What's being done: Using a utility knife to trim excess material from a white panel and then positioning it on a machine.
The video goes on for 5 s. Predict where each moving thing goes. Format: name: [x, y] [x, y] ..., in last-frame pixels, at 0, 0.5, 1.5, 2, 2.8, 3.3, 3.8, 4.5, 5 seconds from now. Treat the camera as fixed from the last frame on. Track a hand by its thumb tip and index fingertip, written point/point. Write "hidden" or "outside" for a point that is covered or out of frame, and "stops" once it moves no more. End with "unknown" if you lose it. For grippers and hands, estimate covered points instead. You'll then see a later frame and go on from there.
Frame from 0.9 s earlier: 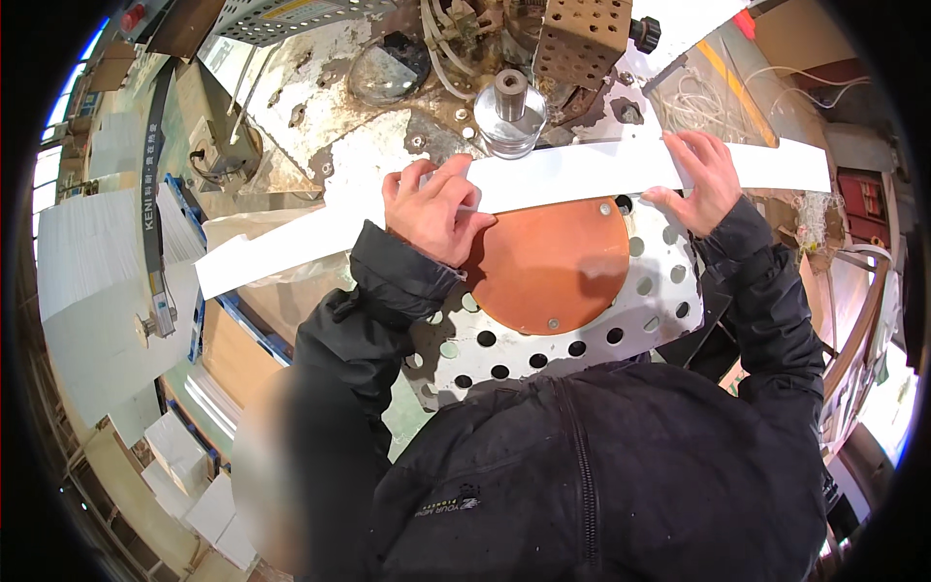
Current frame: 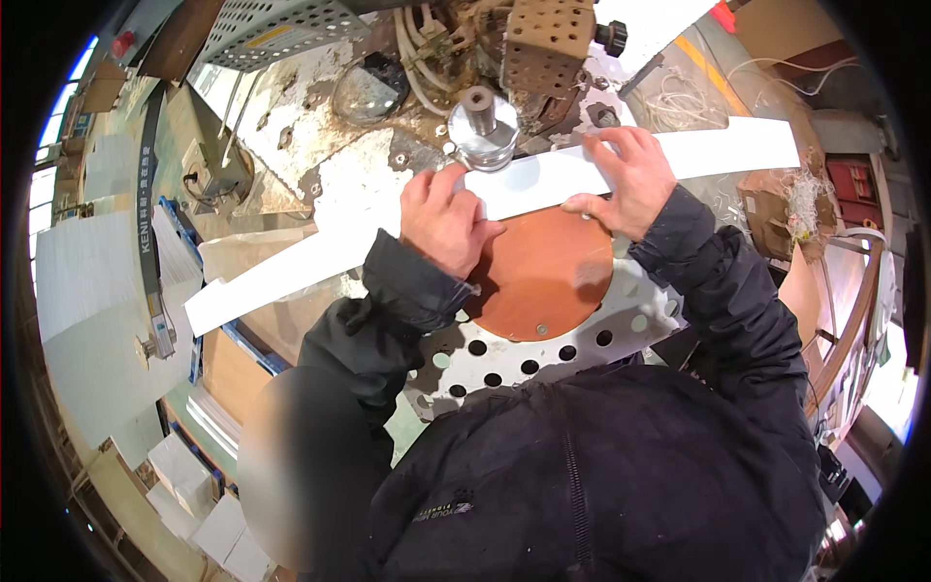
long white panel: [477, 196] [490, 194] [430, 215] [415, 223] [392, 230] [393, 235] [382, 239] [384, 251] [360, 280]
left hand: [492, 228]/[473, 215] [441, 240]/[422, 231] [483, 234]/[459, 225] [446, 246]/[425, 237] [484, 235]/[455, 230] [445, 244]/[419, 221] [413, 259]/[389, 237] [439, 260]/[415, 243] [495, 251]/[476, 224]
right hand: [574, 203]/[590, 141] [645, 183]/[677, 122] [713, 165]/[741, 118] [689, 170]/[728, 117] [648, 179]/[697, 120] [643, 179]/[672, 124] [619, 186]/[645, 131] [606, 209]/[635, 148] [580, 214]/[602, 149]

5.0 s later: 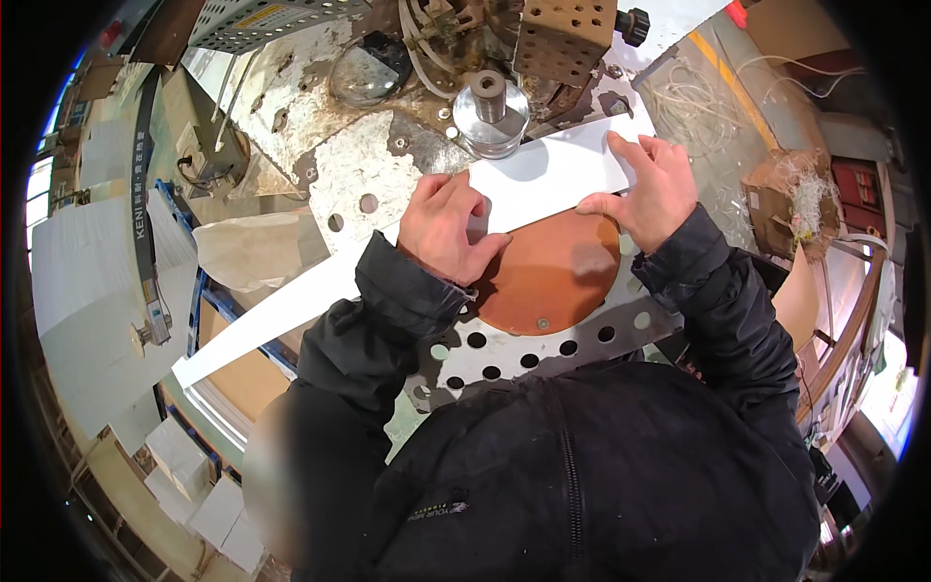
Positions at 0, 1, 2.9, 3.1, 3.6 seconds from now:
long white panel: [356, 268] [374, 292] [508, 378] [592, 444] [595, 527]
left hand: [499, 239]/[480, 212] [423, 295]/[368, 232] [546, 459]/[513, 450] [585, 462]/[552, 453] [605, 476]/[575, 479]
right hand: [589, 204]/[615, 138] [534, 223]/[550, 151] [629, 304]/[611, 284] [742, 487]/[641, 403] outside

